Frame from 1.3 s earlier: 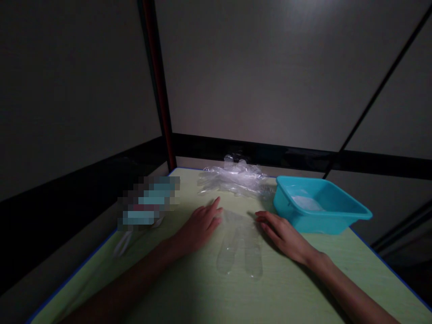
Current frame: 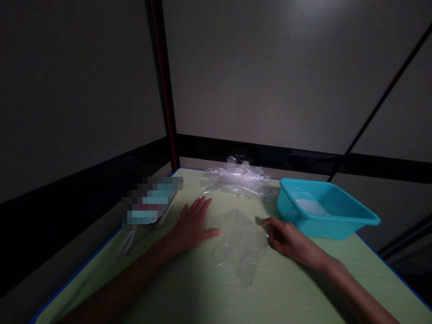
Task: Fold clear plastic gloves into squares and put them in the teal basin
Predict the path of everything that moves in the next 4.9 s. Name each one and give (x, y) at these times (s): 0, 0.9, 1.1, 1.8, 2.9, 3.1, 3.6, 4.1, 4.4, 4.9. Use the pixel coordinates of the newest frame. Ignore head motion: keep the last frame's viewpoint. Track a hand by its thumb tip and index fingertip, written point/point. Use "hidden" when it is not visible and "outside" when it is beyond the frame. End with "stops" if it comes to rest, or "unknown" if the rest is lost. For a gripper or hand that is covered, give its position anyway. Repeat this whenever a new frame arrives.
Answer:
clear plastic glove: (239, 244) (235, 242) (233, 239) (228, 238) (232, 238) (231, 239) (235, 240) (235, 239) (238, 239) (238, 238)
left hand: (216, 231)/(210, 201) (209, 212)/(209, 195) (212, 216)/(214, 197) (211, 215)/(216, 200) (226, 230)/(227, 211) (226, 231)/(226, 211) (245, 245)/(241, 214) (241, 258)/(237, 220) stops
right hand: (271, 240)/(261, 229) (268, 252)/(262, 253) (266, 261)/(260, 266) (237, 239)/(238, 215) (236, 243)/(239, 214) (236, 244)/(241, 215) (236, 233)/(234, 213) (237, 241)/(240, 216) (247, 242)/(246, 216) (246, 243)/(245, 214)

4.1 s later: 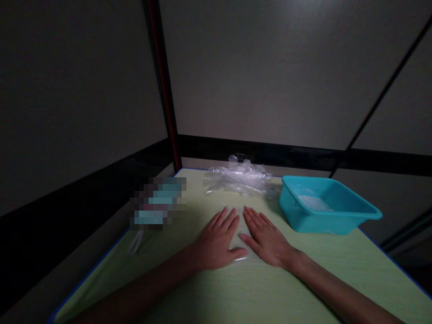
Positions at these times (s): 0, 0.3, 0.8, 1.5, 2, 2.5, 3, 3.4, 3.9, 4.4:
right hand: (242, 238)/(243, 214) (251, 239)/(249, 214) (250, 240)/(248, 212) (257, 258)/(248, 217) (262, 245)/(252, 217) (272, 261)/(273, 265) (272, 261)/(281, 270) (270, 258)/(278, 269) (270, 259)/(268, 261) (264, 244)/(253, 242)

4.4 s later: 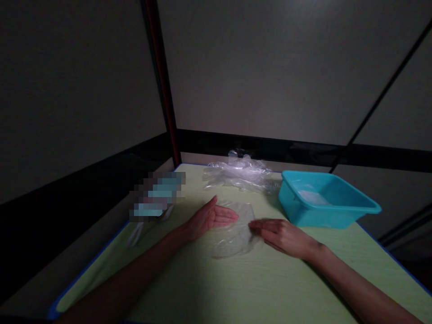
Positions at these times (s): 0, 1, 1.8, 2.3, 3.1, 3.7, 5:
clear plastic glove: (236, 230) (233, 212) (228, 213) (228, 211) (236, 211) (232, 211) (237, 217)
left hand: (219, 195)/(236, 216) (215, 192)/(225, 206) (214, 194)/(221, 205) (211, 196)/(211, 196) (255, 226)/(246, 205) (230, 218)/(226, 200) (227, 215)/(232, 201)
right hand: (262, 237)/(252, 235) (253, 209)/(251, 208) (236, 223)/(239, 202) (238, 220)/(244, 201) (244, 219)/(244, 204) (243, 218)/(244, 202) (256, 211)/(256, 203)

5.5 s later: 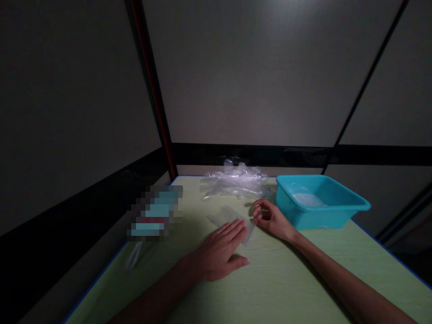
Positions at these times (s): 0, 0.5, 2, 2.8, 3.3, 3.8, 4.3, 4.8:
right hand: (254, 221)/(254, 208) (254, 214)/(253, 207) (251, 224)/(249, 206) (254, 220)/(253, 206) (253, 218)/(255, 204) (258, 216)/(258, 205) (265, 230)/(253, 232) (265, 231)/(256, 236)

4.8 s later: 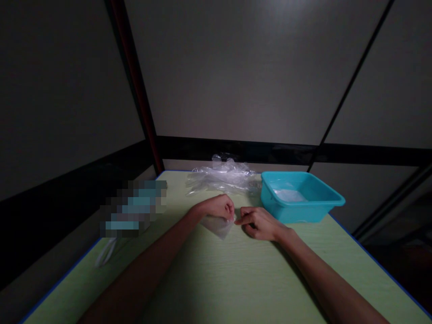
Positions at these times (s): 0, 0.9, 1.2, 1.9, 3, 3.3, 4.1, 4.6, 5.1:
clear plastic glove: (218, 225) (217, 224) (215, 222) (214, 220) (214, 218) stops
left hand: (230, 220)/(233, 221) (231, 220)/(230, 220) (224, 212)/(216, 210) (209, 209)/(209, 200) (229, 246)/(228, 220) (230, 246)/(230, 218) (231, 245)/(233, 218) (232, 251)/(236, 223) (229, 255)/(236, 225)
right hand: (248, 226)/(239, 231) (246, 225)/(238, 228) (246, 225)/(233, 224) (246, 224)/(234, 227) (246, 224)/(236, 228) (246, 224)/(237, 228) (251, 228)/(239, 222) (249, 232)/(239, 229) (249, 231)/(238, 229)

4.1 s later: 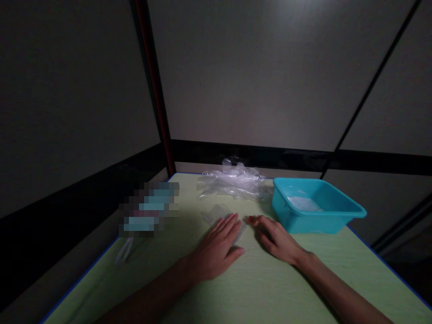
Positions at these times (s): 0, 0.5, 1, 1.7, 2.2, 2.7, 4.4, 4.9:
clear plastic glove: (224, 221) (223, 220) (223, 221) (227, 226) (228, 226) (231, 236) (235, 231) (233, 226)
left hand: (242, 252)/(244, 224) (244, 258)/(247, 229) (241, 262)/(247, 231) (223, 240)/(227, 219) (221, 235)/(225, 216) (230, 237)/(232, 216) unknown
right hand: (263, 235)/(251, 228) (260, 239)/(250, 236) (261, 238)/(249, 236) (255, 237)/(248, 237) (246, 233)/(250, 237) (245, 259)/(249, 262) (245, 228)/(245, 232) (237, 223)/(238, 217)

